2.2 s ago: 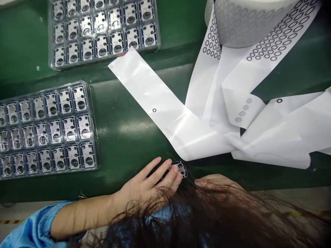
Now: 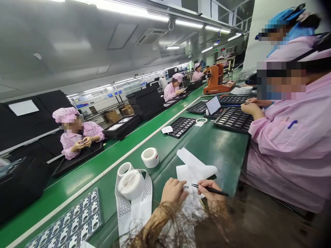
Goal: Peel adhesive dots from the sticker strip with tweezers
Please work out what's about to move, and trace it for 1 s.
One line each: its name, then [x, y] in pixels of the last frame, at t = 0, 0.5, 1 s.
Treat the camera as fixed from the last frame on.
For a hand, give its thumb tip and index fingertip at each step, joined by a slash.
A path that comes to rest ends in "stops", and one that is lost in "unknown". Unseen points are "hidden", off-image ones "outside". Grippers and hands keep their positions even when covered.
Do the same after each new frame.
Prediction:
right hand: [198, 186]/[202, 188] [196, 190]/[199, 190] [196, 192]/[199, 194]

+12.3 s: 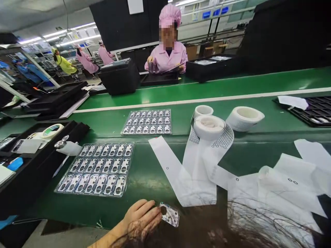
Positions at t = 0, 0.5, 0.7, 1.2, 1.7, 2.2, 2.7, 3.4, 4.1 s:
black tweezers: hidden hidden hidden [259, 135] [245, 139] [241, 141] stops
left hand: [154, 218]/[165, 220] [161, 220]/[168, 216] [164, 216]/[166, 208] [196, 151]/[198, 152] [218, 146]/[218, 145] stops

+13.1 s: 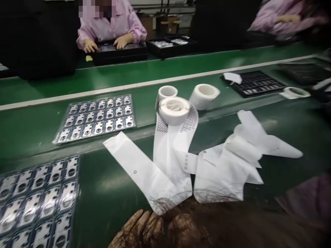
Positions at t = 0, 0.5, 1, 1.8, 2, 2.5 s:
black tweezers: hidden hidden [226, 118] [189, 122] [186, 125] [182, 129]

